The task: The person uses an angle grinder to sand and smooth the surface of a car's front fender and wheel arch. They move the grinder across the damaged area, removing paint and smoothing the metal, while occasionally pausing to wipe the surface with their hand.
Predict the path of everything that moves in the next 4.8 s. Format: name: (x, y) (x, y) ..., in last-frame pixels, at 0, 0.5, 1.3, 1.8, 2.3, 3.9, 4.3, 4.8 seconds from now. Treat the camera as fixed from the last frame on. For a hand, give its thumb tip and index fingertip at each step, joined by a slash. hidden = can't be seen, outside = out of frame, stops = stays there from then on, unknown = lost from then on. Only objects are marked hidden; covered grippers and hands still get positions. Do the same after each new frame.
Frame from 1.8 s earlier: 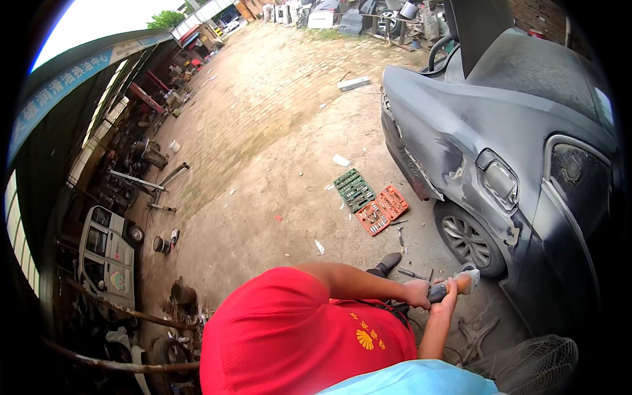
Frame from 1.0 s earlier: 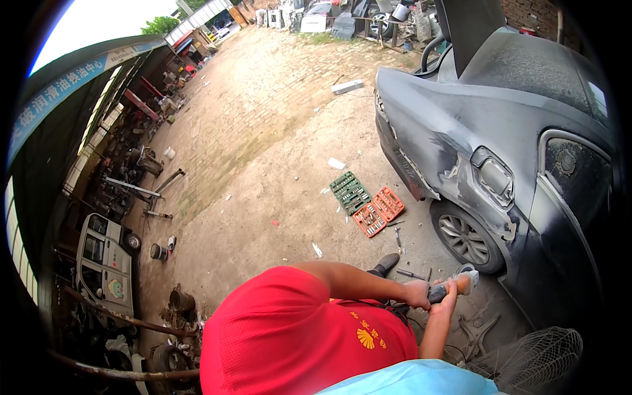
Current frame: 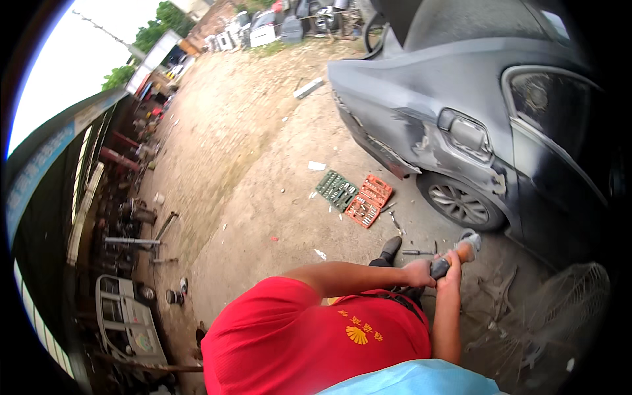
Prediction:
orange and gray angle grinder: (457, 255) (458, 250) (457, 245) (451, 239) (451, 218) (475, 202) (472, 198) (467, 192)
left hand: (432, 284)/(426, 275) (436, 282)/(431, 275) (436, 276)/(431, 270) (431, 272)/(424, 265) (419, 239)/(421, 229) (445, 217)/(445, 209) (444, 215)/(443, 206) (438, 211)/(438, 200)
right hand: (449, 249)/(447, 252) (452, 244)/(449, 246) (450, 237)/(448, 241) (444, 233)/(442, 234) (445, 206)/(443, 212) (469, 190)/(465, 195) (465, 187)/(462, 191) (458, 182)/(456, 186)

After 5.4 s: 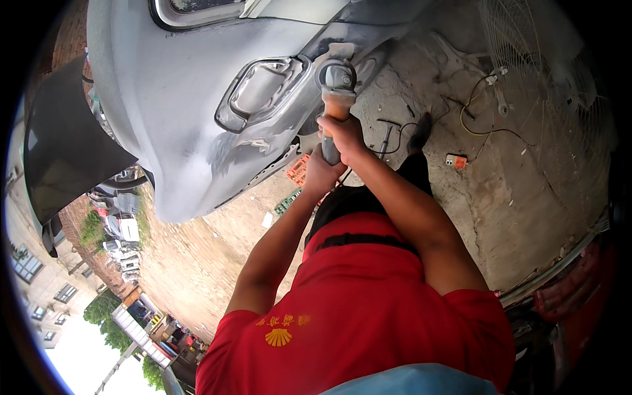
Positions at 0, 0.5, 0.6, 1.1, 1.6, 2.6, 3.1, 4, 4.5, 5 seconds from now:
orange and gray angle grinder: (336, 110) (337, 99) (342, 100) (343, 102) (343, 96) (353, 94) (355, 93) stops
left hand: (347, 159)/(331, 151) (350, 150)/(336, 139) (352, 150)/(338, 139) (357, 151)/(342, 141) (357, 146)/(342, 135) (362, 143)/(346, 135) (366, 143)/(349, 136) (375, 141)/(356, 137) stops
right hand: (318, 117)/(323, 120) (320, 110)/(325, 112) (324, 108)/(329, 111) (327, 112)/(332, 117) (328, 105)/(332, 110) (336, 100)/(338, 104) (339, 99)/(341, 103) (346, 97)/(348, 103) stops

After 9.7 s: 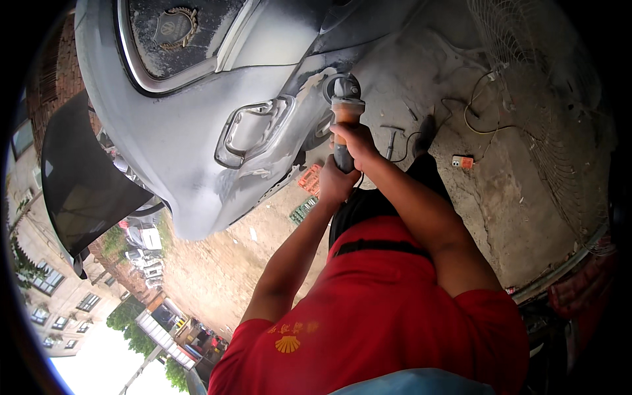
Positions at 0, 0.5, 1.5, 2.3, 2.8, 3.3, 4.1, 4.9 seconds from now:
orange and gray angle grinder: (347, 119) (350, 122) (345, 119) (338, 141) (334, 139) (336, 136) (330, 141) (330, 137)
left hand: (358, 168)/(342, 163) (360, 170)/(343, 164) (359, 170)/(336, 166) (351, 184)/(332, 178) (344, 185)/(325, 179) (345, 183)/(326, 175) (339, 186)/(321, 175) (341, 182)/(325, 172)
right hand: (332, 125)/(334, 129) (334, 125)/(334, 129) (334, 122)/(331, 126) (325, 142)/(325, 146) (322, 141)/(322, 144) (324, 139)/(323, 142) (318, 143)/(317, 145) (317, 141)/(317, 142)

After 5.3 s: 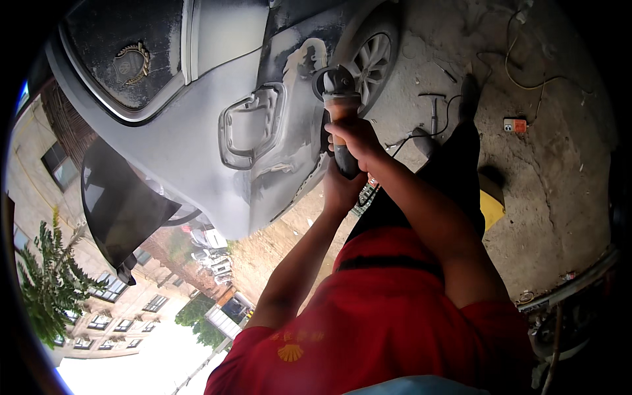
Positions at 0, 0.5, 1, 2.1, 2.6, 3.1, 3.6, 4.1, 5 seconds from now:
orange and gray angle grinder: (343, 118) (345, 116) (346, 113) (343, 127) (344, 129) (341, 129) (345, 121) (357, 148) (402, 125)
left hand: (366, 167)/(348, 157) (365, 166)/(352, 156) (368, 163)/(352, 154) (365, 174)/(355, 169) (362, 175)/(351, 171) (357, 174)/(345, 173) (360, 167)/(347, 168) (371, 196)/(364, 192) (419, 185)/(404, 169)
right hand: (326, 126)/(329, 128) (327, 123)/(331, 125) (327, 122)/(332, 124) (327, 133)/(329, 134) (330, 134)/(332, 136) (330, 134)/(328, 135) (335, 123)/(332, 126) (344, 148)/(346, 150) (387, 112)/(392, 120)

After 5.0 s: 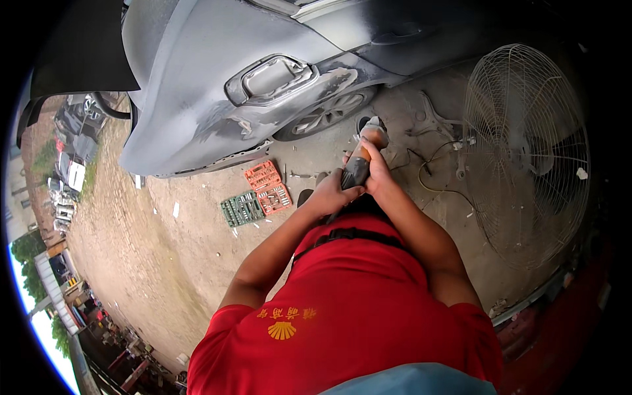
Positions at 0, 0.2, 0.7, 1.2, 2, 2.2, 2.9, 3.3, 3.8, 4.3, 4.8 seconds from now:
orange and gray angle grinder: (365, 152) (361, 156) (346, 128) (335, 123) (333, 122) (333, 123) (334, 125) (333, 128) (331, 120) (337, 124) (339, 125)
left hand: (359, 191)/(346, 180) (364, 196)/(347, 180) (357, 167)/(342, 161) (343, 161)/(327, 153) (337, 160)/(322, 151) (338, 161)/(322, 154) (338, 164)/(323, 153) (340, 166)/(324, 157) (341, 161)/(325, 153) stops
right hand: (363, 140)/(355, 147) (356, 146)/(349, 153) (334, 141)/(336, 140) (321, 132)/(324, 130) (318, 128)/(321, 129) (318, 129)/(321, 130) (319, 130)/(322, 132) (318, 133)/(321, 135) (317, 129)/(321, 130) (322, 130)/(326, 131) (325, 129)/(327, 130)

